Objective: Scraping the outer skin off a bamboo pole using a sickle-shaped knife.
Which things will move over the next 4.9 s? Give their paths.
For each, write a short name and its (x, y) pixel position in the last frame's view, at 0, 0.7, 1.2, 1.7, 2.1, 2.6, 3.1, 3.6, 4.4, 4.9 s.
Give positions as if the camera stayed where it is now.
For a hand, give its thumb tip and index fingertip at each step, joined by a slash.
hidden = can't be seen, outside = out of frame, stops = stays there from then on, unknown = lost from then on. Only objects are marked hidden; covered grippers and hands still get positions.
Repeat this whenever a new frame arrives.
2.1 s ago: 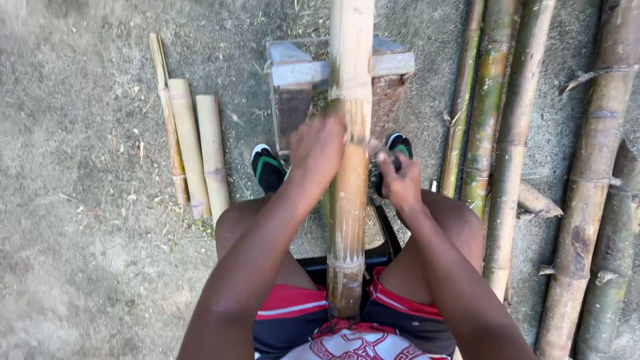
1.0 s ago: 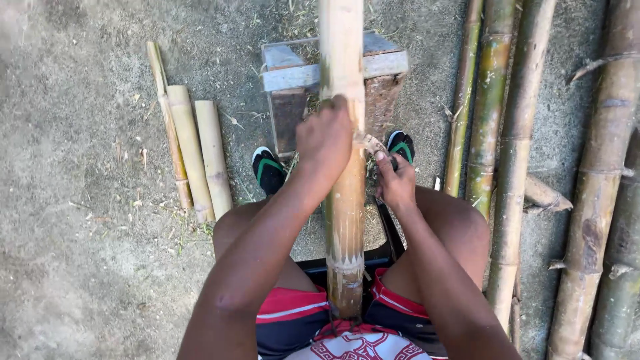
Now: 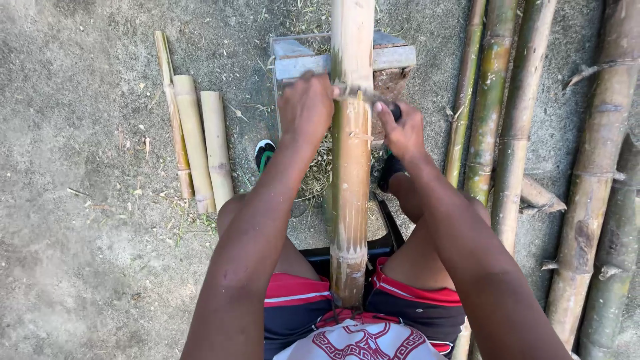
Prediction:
sickle-shaped knife with black handle: (368, 96) (362, 101) (364, 125) (372, 134) (368, 78) (366, 162) (368, 97) (366, 152) (369, 74) (372, 134)
left hand: (333, 87)/(325, 88) (326, 105)/(323, 102) (327, 119)/(324, 125) (337, 134)/(334, 135) (339, 69)/(332, 67) (335, 161)/(333, 165) (332, 95)/(329, 103) (334, 149)/(330, 152) (338, 70)/(331, 77) (339, 133)/(334, 139)
right hand: (376, 105)/(383, 116) (375, 112)/(387, 124) (378, 132)/(389, 141) (383, 143)/(388, 148) (377, 89)/(379, 101) (375, 170)/(380, 176) (379, 109)/(386, 120) (377, 159)/(385, 169) (380, 85)/(384, 96) (382, 142)/(388, 149)

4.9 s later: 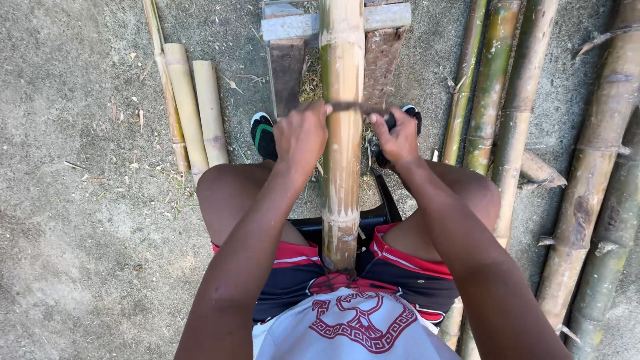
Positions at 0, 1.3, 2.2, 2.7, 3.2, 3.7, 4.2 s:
sickle-shaped knife with black handle: (361, 108) (366, 94) (364, 35) (368, 111) (365, 43) (363, 107) (364, 164)
left hand: (326, 105)/(321, 112) (323, 94)/(324, 102) (325, 42)/(321, 43) (325, 96)/(325, 102) (327, 44)/(324, 46) (324, 104)/(322, 105) (323, 168)/(325, 173)
right hand: (372, 117)/(379, 124) (379, 103)/(389, 110) (381, 50)/(400, 64) (381, 122)/(392, 135) (382, 56)/(397, 63) (376, 117)/(393, 125) (377, 172)/(389, 170)

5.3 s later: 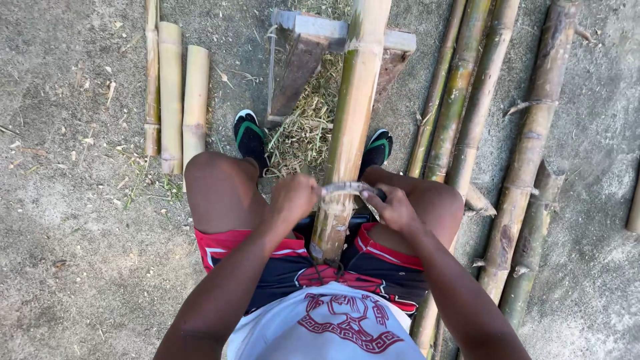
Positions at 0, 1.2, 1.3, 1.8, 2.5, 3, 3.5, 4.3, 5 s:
sickle-shaped knife with black handle: (352, 187) (355, 180) (361, 165) (378, 45) (358, 171) (401, 129) (386, 124) outside (375, 72)
long partly scraped bamboo pole: (352, 120) (352, 120) (352, 120) (352, 120) (352, 120) (353, 116) (352, 110) stops
left hand: (320, 180)/(315, 186) (325, 170)/(319, 175) (329, 164)/(322, 169) (348, 35)/(341, 27) (322, 164)/(318, 168) (356, 159)/(338, 141) (360, 152)/(330, 144) outside (338, 56)/(337, 63)
right hand: (368, 183)/(374, 179) (369, 179)/(372, 173) (371, 173)/(375, 178) (386, 57)/(392, 70) (371, 175)/(376, 179) (413, 159)/(402, 174) (403, 150)/(393, 160) outside/(409, 18) (388, 80)/(393, 104)

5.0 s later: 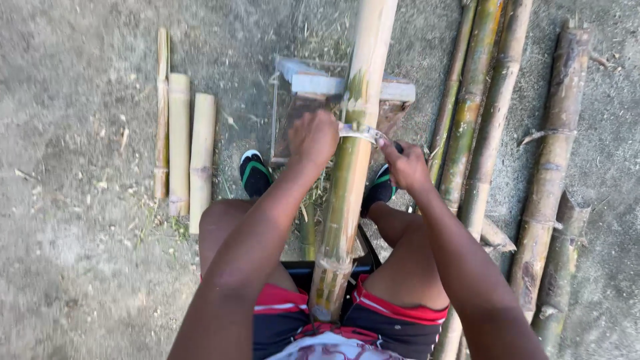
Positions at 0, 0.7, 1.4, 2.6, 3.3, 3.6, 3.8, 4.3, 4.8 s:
sickle-shaped knife with black handle: (369, 134) (382, 22) (376, 68) (370, 93) (365, 114) (366, 98) (365, 114) (368, 130) (368, 128)
left hand: (331, 121)/(331, 127) (351, 12)/(346, 6) (345, 56)/(337, 58) (345, 82)/(337, 82) (335, 104)/(329, 107) (336, 90)/(327, 90) (335, 100)/(331, 101) (339, 122)/(333, 121) (336, 106)/(332, 111)
right hand: (382, 142)/(389, 162) (391, 34)/(398, 59) (386, 76)/(393, 95) (380, 110)/(384, 127) (377, 126)/(382, 141) (376, 112)/(385, 122) (376, 131)/(381, 145) (378, 142)/(382, 153) (378, 138)/(380, 145)

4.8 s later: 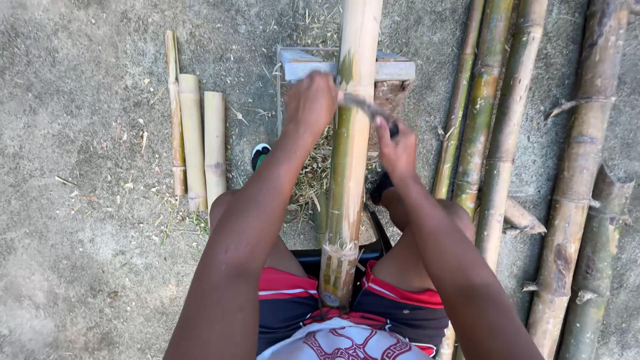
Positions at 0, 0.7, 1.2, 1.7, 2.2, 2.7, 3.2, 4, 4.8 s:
sickle-shaped knife with black handle: (368, 108) (368, 68) (377, 134) (369, 74) (372, 121) (369, 72) (359, 188) (370, 68) (358, 190)
left hand: (332, 87)/(328, 93) (334, 55)/(334, 45) (344, 114)/(341, 109) (343, 61)/(334, 52) (342, 117)/(333, 116) (338, 67)/(328, 68) (329, 185)/(324, 182) (332, 65)/(327, 66) (322, 192)/(319, 191)
right hand: (378, 118)/(383, 125) (378, 83)/(378, 102) (388, 142)/(386, 156) (382, 88)/(384, 108) (386, 132)/(397, 145) (382, 87)/(390, 101) (374, 194)/(384, 200) (381, 77)/(392, 88) (374, 192)/(382, 193)

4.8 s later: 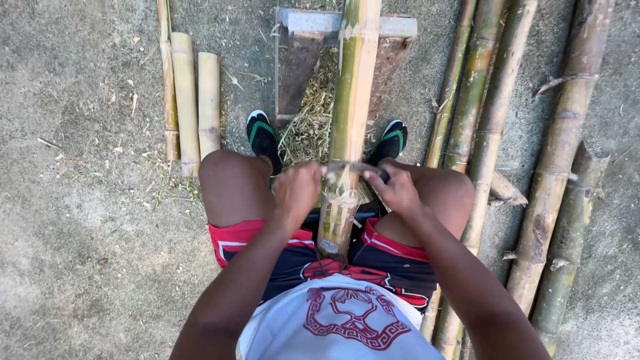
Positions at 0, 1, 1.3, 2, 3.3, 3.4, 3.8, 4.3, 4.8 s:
sickle-shaped knife with black handle: (355, 167) (378, 69) (369, 128) (380, 54) (367, 98) (374, 59) outside (370, 38) (373, 69)
left hand: (319, 167)/(316, 167) (343, 62)/(337, 65) (331, 124)/(330, 127) (342, 46)/(342, 50) (328, 96)/(327, 98) (332, 56)/(330, 60) outside (332, 32)/(329, 35) (336, 54)/(332, 60)
right hand: (370, 169)/(378, 171) (389, 80)/(396, 87) (380, 138)/(388, 145) (392, 67)/(398, 77) (381, 108)/(388, 119) (387, 70)/(395, 85) outside (382, 54)/(391, 71) (387, 81)/(393, 95)

